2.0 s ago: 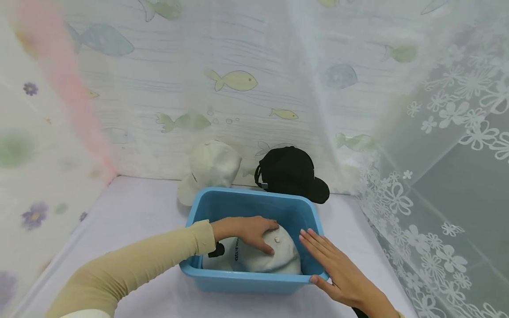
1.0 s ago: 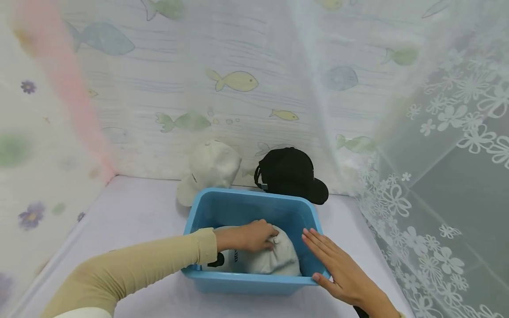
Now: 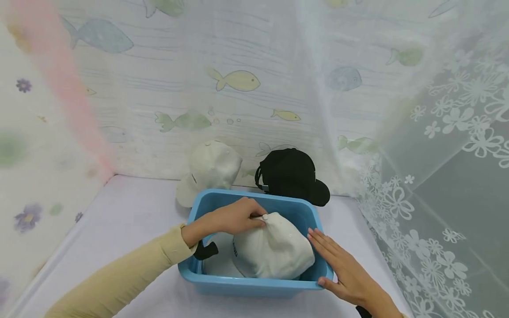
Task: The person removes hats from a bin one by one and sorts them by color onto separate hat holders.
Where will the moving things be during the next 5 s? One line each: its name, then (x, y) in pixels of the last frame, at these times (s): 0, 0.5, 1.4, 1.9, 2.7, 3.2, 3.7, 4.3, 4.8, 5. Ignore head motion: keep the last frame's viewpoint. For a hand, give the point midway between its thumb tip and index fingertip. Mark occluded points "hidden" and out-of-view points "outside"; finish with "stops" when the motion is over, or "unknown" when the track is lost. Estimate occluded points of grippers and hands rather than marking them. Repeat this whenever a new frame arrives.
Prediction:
white baseball cap: (265, 248) (263, 242) (252, 198) (224, 156) (218, 165) (217, 166) (214, 166) stops
left hand: (263, 228) (260, 215) (246, 159) (219, 122) (218, 140) (217, 142) (205, 137) (157, 162) (165, 181) (169, 182)
right hand: (309, 254) (310, 254) (309, 254) (310, 254) (311, 256) (310, 254) (309, 253) (300, 218) (250, 162) (243, 166)

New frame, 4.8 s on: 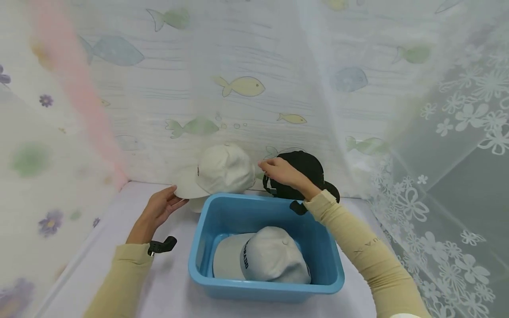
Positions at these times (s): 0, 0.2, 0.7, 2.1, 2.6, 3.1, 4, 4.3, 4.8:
left hand: (177, 185) (180, 187) (179, 186) (180, 187) (180, 189) (182, 193) (181, 174) (204, 173) (273, 198)
right hand: (257, 166) (251, 169) (247, 162) (241, 172) (243, 172) (244, 171) (256, 166) (275, 197) (299, 234)

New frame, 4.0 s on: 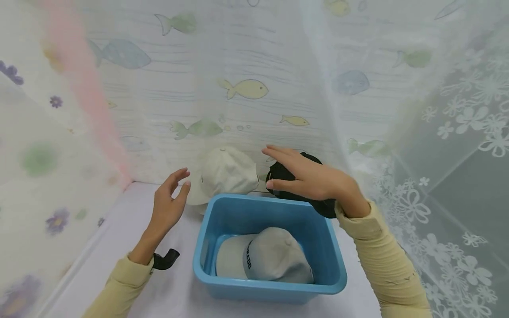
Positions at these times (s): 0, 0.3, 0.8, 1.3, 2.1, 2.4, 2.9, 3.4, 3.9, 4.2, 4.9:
white baseball cap: (268, 257) (268, 257) (268, 257) (268, 257) (272, 261) (272, 262) (269, 262) (268, 259) (273, 253) (275, 248) (273, 239)
left hand: (186, 175) (209, 175) (278, 199) (295, 218) (289, 244) (287, 245) (279, 253) (278, 244) (276, 229) (274, 220) (268, 206)
right hand: (262, 167) (282, 198) (304, 235) (312, 251) (324, 263) stops

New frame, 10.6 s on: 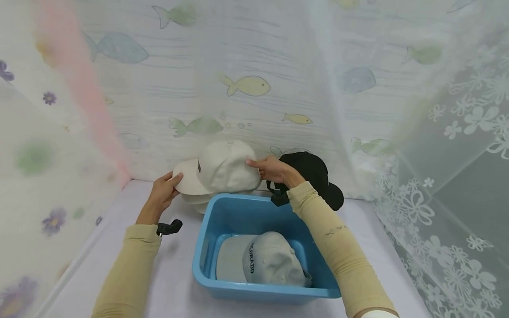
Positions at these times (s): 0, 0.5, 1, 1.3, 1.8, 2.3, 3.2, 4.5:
left hand: (179, 171) (181, 177) (180, 178) (182, 182) (182, 185) (174, 188) (237, 173) (283, 248)
right hand: (247, 163) (248, 162) (245, 169) (245, 170) (244, 172) (253, 166) (294, 214) unknown

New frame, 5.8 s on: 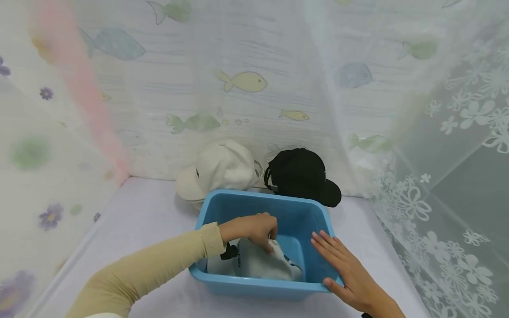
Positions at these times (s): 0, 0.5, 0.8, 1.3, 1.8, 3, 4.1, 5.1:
white baseball cap: (259, 261) (263, 257) (268, 255) (272, 251) (275, 240) (238, 150) (223, 162) (223, 166)
left hand: (271, 249) (268, 239) (267, 234) (268, 225) (268, 207) (233, 109) (221, 129) (212, 144)

